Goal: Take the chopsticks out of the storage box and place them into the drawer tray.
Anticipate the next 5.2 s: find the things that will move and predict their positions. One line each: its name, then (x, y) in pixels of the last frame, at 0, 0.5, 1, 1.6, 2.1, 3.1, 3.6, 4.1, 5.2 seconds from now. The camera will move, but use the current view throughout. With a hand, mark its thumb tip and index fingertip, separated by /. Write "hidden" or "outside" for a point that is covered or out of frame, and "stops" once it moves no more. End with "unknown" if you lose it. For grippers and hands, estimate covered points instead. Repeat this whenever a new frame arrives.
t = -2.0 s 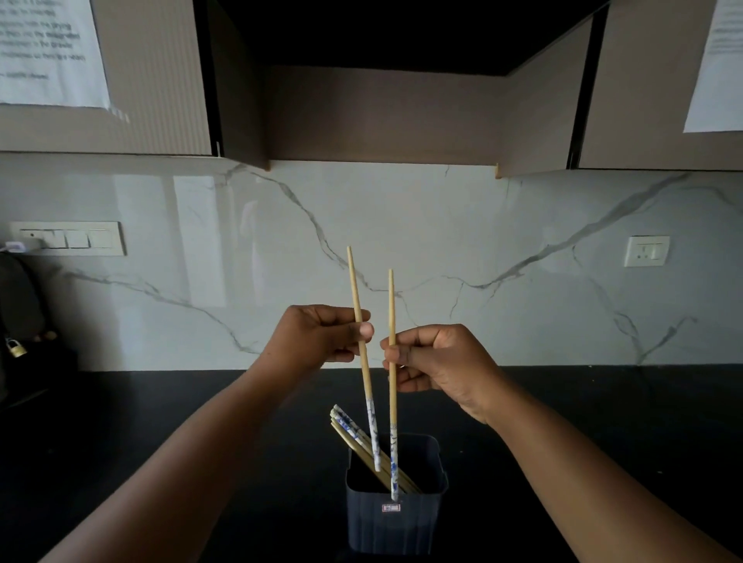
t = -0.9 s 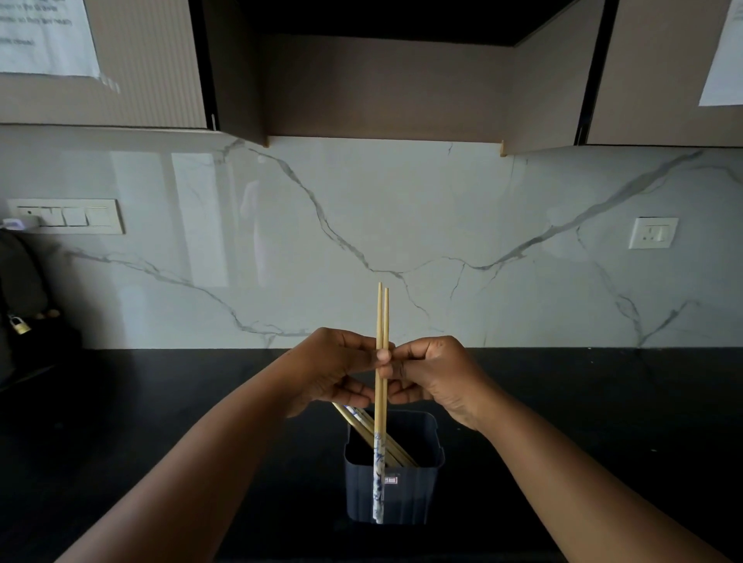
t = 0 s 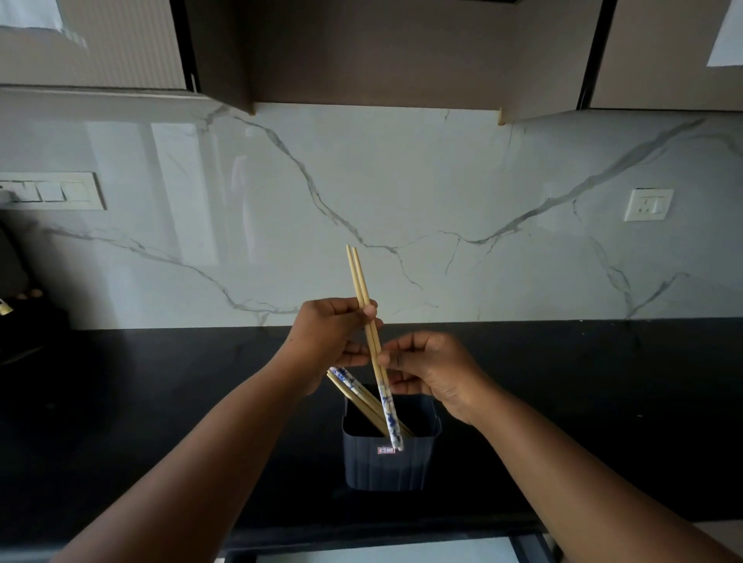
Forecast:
pair of wooden chopsticks: (374, 345) (383, 354) (395, 376) outside outside outside outside hidden hidden
left hand: (374, 307)/(380, 307) (385, 320)/(387, 318) (394, 338)/(396, 352) (324, 479)/(305, 446) (326, 494)/(299, 458) (325, 493)/(301, 457) (326, 492)/(301, 456) (335, 485)/(309, 448) (329, 469)/(300, 441)
right hand: (376, 360)/(381, 356) (381, 374)/(387, 371) (388, 400)/(396, 390) outside outside outside (374, 547)/(364, 549) (350, 399)/(359, 385) (381, 356)/(382, 352)

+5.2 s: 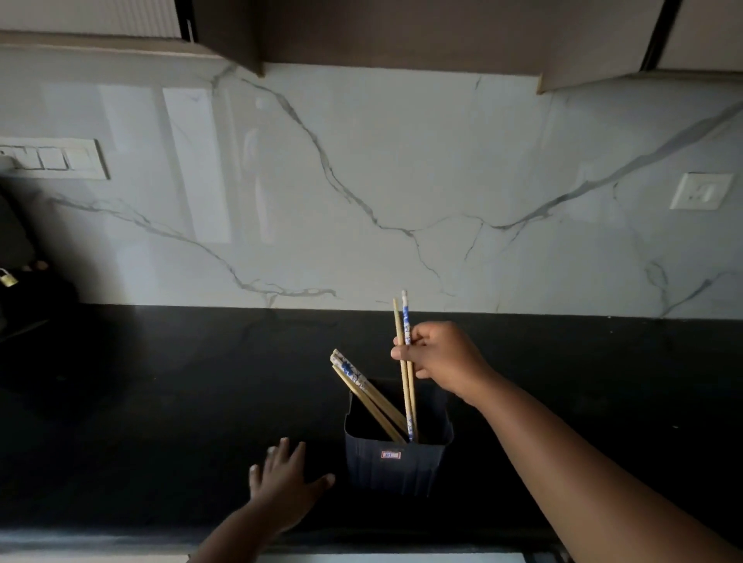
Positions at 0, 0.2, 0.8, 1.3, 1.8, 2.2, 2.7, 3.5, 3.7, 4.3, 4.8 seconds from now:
pair of wooden chopsticks: (407, 368) (419, 330) (371, 339) (396, 351) (393, 361) (411, 365) (415, 555) outside outside outside outside
left hand: (331, 468)/(302, 434) (339, 350)/(329, 326) (385, 332)/(390, 329) (397, 334)/(410, 335) (395, 356)/(408, 351) (416, 368)/(422, 365) (318, 423)/(310, 430) (316, 483)/(291, 446) stops
right hand: (392, 353)/(394, 349) (412, 298)/(412, 291) (459, 216)/(439, 188) (405, 380)/(382, 373) (415, 373)/(385, 363) (401, 335)/(404, 338) (402, 562)/(402, 556) outside outside outside outside

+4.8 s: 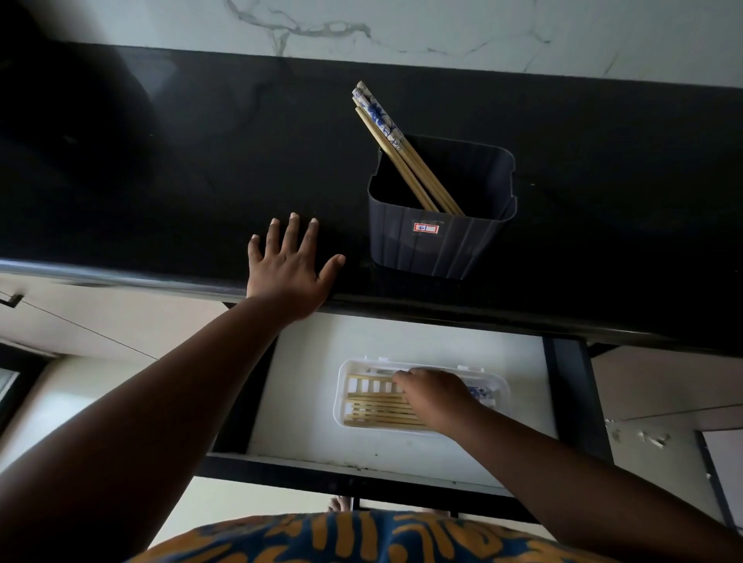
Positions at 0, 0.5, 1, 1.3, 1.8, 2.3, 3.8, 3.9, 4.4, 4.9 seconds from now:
pair of wooden chopsticks: hidden hidden hidden hidden hidden (413, 137) (465, 29) (461, 46) (432, 79) (461, 88)
left hand: (338, 255)/(311, 218) (338, 256)/(311, 218) (339, 253)/(311, 215) (339, 254)/(311, 217) (341, 241)/(313, 201) (345, 245)/(309, 210) outside outside/(487, 3) (446, 50)/(460, 42) (432, 119)/(439, 130)
right hand: (414, 392)/(403, 385) (388, 350)/(372, 354) (403, 175)/(419, 152) (394, 172)/(416, 147) (396, 160)/(415, 158) (406, 128)/(426, 140) (496, 76)/(457, 64) (475, 72)/(441, 73) (482, 5)/outside (446, 69)/(447, 74)

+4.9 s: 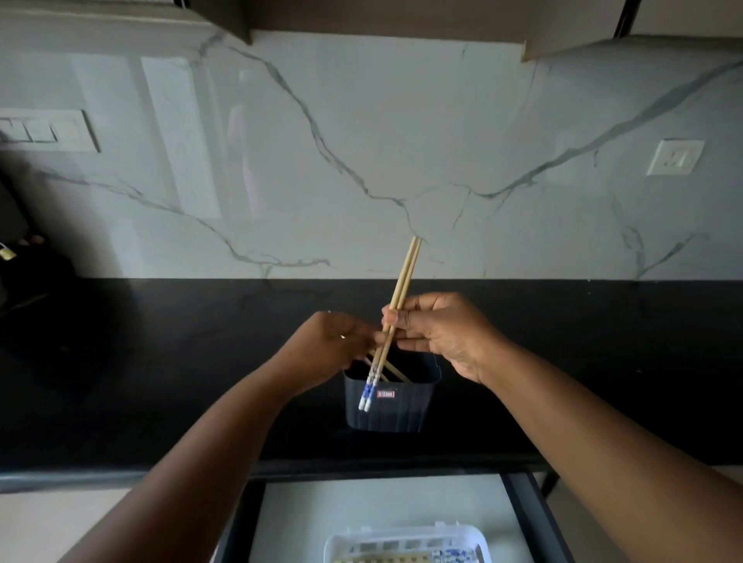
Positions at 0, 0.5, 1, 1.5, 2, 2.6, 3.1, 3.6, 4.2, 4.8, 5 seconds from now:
pair of wooden chopsticks: (391, 323) (395, 521) outside (392, 558) (397, 552) hidden hidden hidden hidden hidden hidden
pair of wooden chopsticks: hidden hidden hidden hidden hidden hidden hidden hidden (365, 337) (398, 288) (385, 301)
left hand: (380, 337)/(384, 342) (317, 424)/(298, 392) (317, 428)/(297, 395) (317, 428)/(297, 395) (318, 427)/(296, 394) (318, 428)/(296, 394) (319, 425)/(295, 392) (319, 426)/(294, 393) (318, 426)/(294, 394) (338, 299)/(348, 278) (361, 311)/(389, 286)
right hand: (383, 317)/(384, 315) (391, 530)/(389, 526) (398, 559)/outside (411, 560)/outside (419, 558)/(409, 559) (359, 315)/(360, 312) (359, 356)/(370, 345) (353, 348)/(368, 344) (357, 337)/(375, 343) (401, 256)/(399, 260) (385, 262)/(385, 268)

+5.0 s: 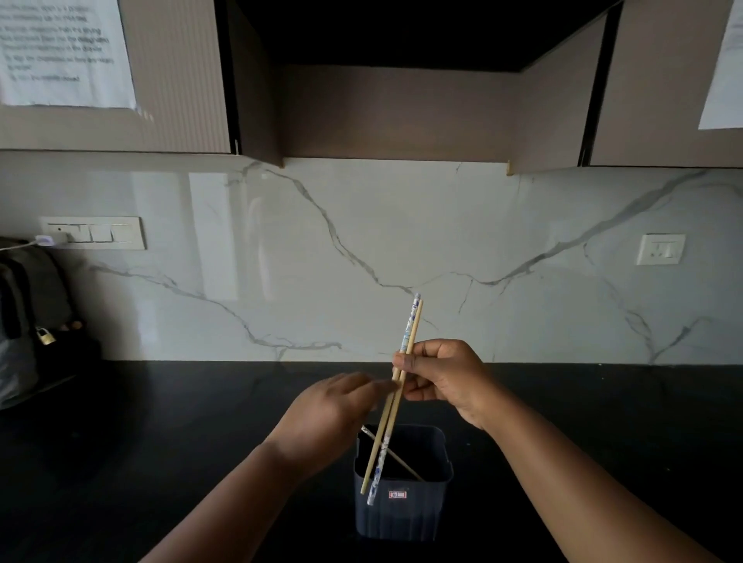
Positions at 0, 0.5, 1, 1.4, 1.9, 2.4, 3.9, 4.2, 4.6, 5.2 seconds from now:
pair of wooden chopsticks: (394, 396) (401, 401) (387, 408) (381, 417) (390, 449) outside hidden hidden hidden hidden
single wooden chopstick: (391, 453) (391, 453) (391, 453) (391, 453) (391, 453) (391, 453) (391, 453) (372, 436) (367, 424) (385, 414)
left hand: (371, 405)/(397, 382) (378, 372)/(387, 365) (396, 387)/(402, 377) (383, 400)/(396, 392) (393, 442)/(389, 430) (320, 530)/(295, 494) (321, 529)/(295, 488) stops
right hand: (393, 359)/(393, 364) (398, 361)/(395, 363) (385, 362)/(381, 362) (375, 381)/(374, 377) (379, 423)/(377, 421) outside (380, 432)/(377, 434) (388, 449)/(388, 447) (378, 440)/(382, 446) (390, 397)/(386, 390)

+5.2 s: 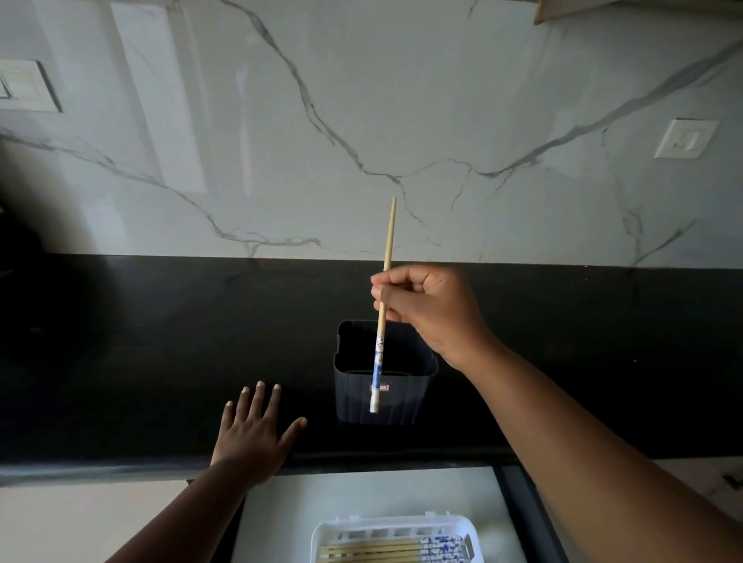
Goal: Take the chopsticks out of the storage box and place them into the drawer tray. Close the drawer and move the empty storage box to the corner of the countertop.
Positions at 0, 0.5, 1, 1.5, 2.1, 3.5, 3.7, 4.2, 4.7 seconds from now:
single wooden chopstick: (383, 304) (370, 451) (388, 562) (390, 546) hidden hidden hidden hidden hidden
kitchen drawer with black handle: (377, 519) (377, 519) (377, 519) (377, 519) outside outside (386, 538) (385, 501) (400, 481)
left hand: (299, 416)/(272, 380) (300, 418)/(274, 382) (301, 418)/(275, 383) (301, 419)/(275, 383) outside/(317, 538) outside/(284, 535) outside/(299, 482) outside/(303, 460) (355, 494)/(331, 461)
right hand: (376, 292)/(372, 284) (368, 459)/(365, 442) (397, 562)/(385, 562) (393, 548)/(386, 532) outside outside/(484, 524) (472, 547)/(464, 475) (471, 530)/(456, 467) (430, 499)/(429, 493)

